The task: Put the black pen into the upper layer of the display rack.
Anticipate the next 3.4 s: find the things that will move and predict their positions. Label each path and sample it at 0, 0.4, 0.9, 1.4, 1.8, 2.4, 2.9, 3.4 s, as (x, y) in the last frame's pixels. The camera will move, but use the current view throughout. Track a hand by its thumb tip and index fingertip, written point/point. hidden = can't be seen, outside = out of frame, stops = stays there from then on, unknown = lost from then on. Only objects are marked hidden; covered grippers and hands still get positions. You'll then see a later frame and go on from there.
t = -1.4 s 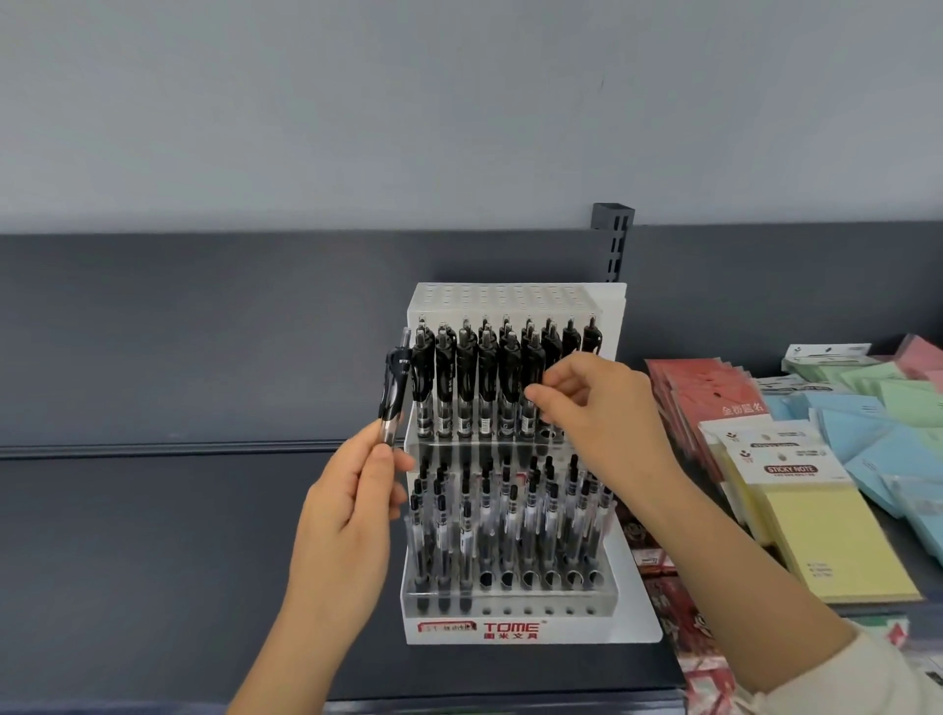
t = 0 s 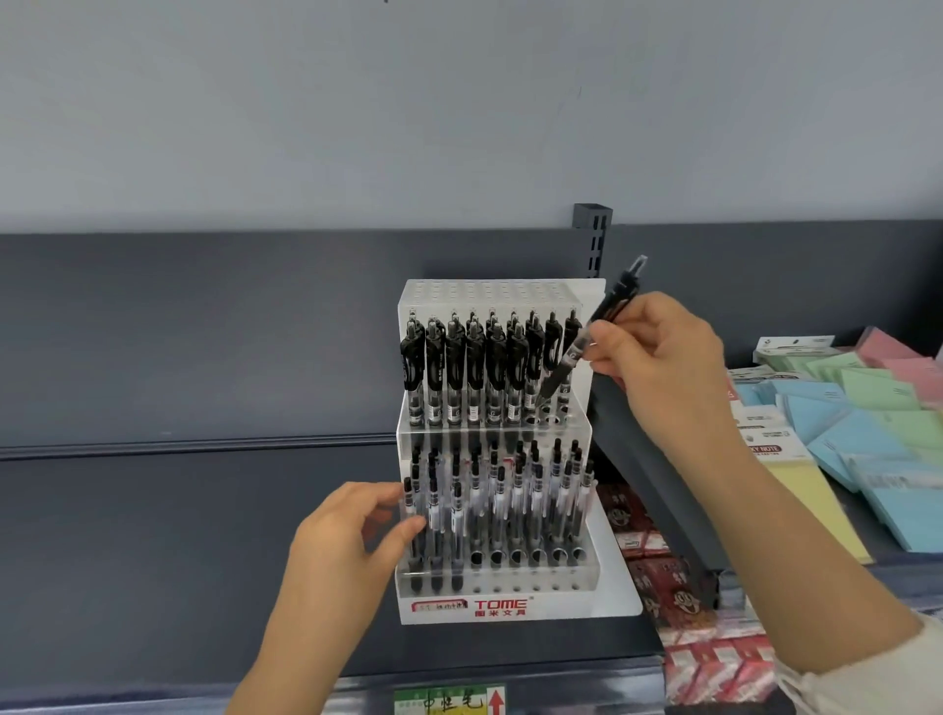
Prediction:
black retractable pen: (591, 330) (539, 378) (542, 377) (543, 377) (542, 378) (536, 381) stops
left hand: (420, 521)/(409, 488) (419, 520)/(410, 484) (421, 516)/(410, 481) (421, 518)/(410, 481) (421, 521)/(411, 485) (423, 522)/(412, 489) (422, 525)/(410, 488) (426, 546)/(411, 519)
right hand: (591, 323)/(596, 325) (538, 371)/(544, 381) (544, 369)/(547, 380) (541, 369)/(547, 383) (542, 369)/(550, 385) (532, 371)/(547, 383) (555, 393)/(556, 397) (569, 479)/(568, 432)

